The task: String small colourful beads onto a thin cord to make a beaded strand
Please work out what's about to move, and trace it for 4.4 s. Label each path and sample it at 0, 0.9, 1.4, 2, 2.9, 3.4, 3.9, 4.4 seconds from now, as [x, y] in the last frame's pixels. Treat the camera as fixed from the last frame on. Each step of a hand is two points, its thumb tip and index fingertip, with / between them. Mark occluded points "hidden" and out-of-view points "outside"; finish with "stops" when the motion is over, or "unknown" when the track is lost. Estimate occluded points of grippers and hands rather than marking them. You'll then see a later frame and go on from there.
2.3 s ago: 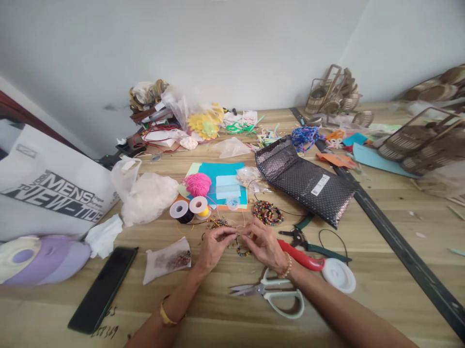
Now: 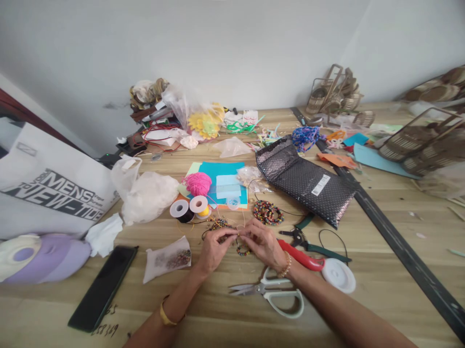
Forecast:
left hand: [236, 237]/[240, 236] [237, 237]/[239, 236] [236, 236]/[238, 236] [236, 236]/[238, 239] [238, 235]/[240, 238] [234, 238]/[239, 245] [237, 236]/[239, 239] [234, 239]/[237, 246]

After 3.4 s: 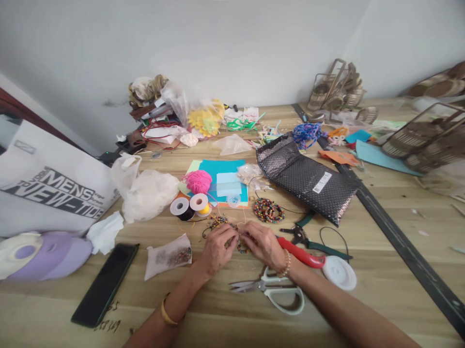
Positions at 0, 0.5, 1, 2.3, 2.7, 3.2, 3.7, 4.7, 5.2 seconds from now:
left hand: [235, 236]/[240, 243] [237, 234]/[240, 236] [234, 237]/[237, 243] [239, 233]/[240, 237] stops

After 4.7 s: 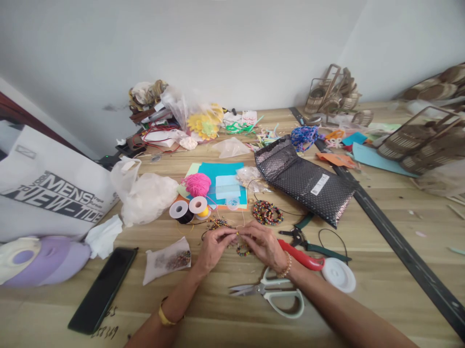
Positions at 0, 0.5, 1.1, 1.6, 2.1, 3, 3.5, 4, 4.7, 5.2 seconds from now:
left hand: [236, 236]/[239, 235] [237, 237]/[239, 239] [233, 234]/[234, 236] [229, 231]/[230, 232] [234, 234]/[235, 235] [236, 237]/[238, 234] [237, 236]/[238, 240] [237, 236]/[237, 241] [234, 241]/[236, 243] [231, 248]/[235, 247]
right hand: [243, 236]/[236, 236] [241, 238]/[238, 237] [245, 237]/[240, 234] [257, 233]/[248, 226] [240, 237]/[237, 232] [241, 235]/[241, 240] [237, 240]/[237, 237] [241, 236]/[240, 241] [248, 224]/[251, 227] [248, 225]/[250, 228]

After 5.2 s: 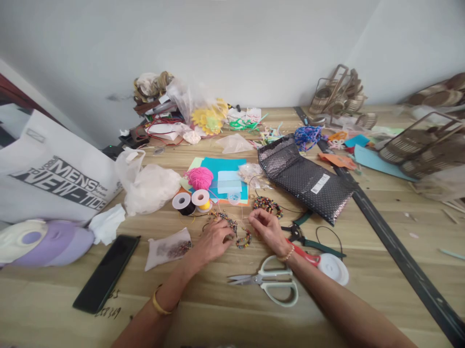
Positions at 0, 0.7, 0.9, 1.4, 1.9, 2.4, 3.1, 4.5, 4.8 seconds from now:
left hand: [231, 240]/[234, 240] [231, 232]/[234, 236] [234, 232]/[236, 234] [233, 231]/[236, 234] [236, 226]/[236, 229] stops
right hand: [249, 218]/[251, 222] [247, 220]/[249, 224] [248, 219]/[249, 223] [252, 214]/[253, 219] [247, 224]/[248, 228] [245, 233]/[244, 236] stops

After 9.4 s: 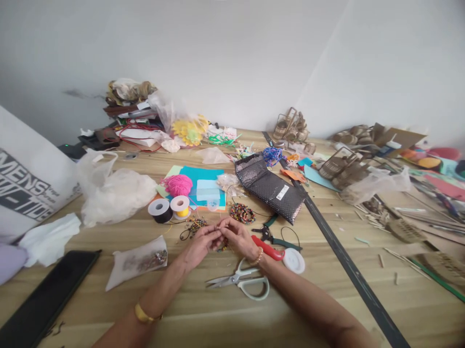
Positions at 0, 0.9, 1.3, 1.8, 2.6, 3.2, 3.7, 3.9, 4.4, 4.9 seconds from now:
left hand: [225, 233]/[223, 234] [219, 234]/[219, 238] [221, 235]/[216, 242] [220, 238]/[217, 244] [222, 239]/[219, 240] [221, 234]/[218, 238] [219, 230]/[218, 234] [209, 221]/[214, 226] [212, 223]/[223, 225] [213, 224]/[221, 223]
right hand: [223, 229]/[222, 231] [219, 233]/[219, 236] [224, 230]/[223, 231] [224, 230]/[226, 241] [222, 233]/[223, 243] [224, 230]/[220, 229] [219, 233]/[220, 234] [221, 232]/[220, 236] [216, 240]/[212, 243] [218, 238]/[211, 240]

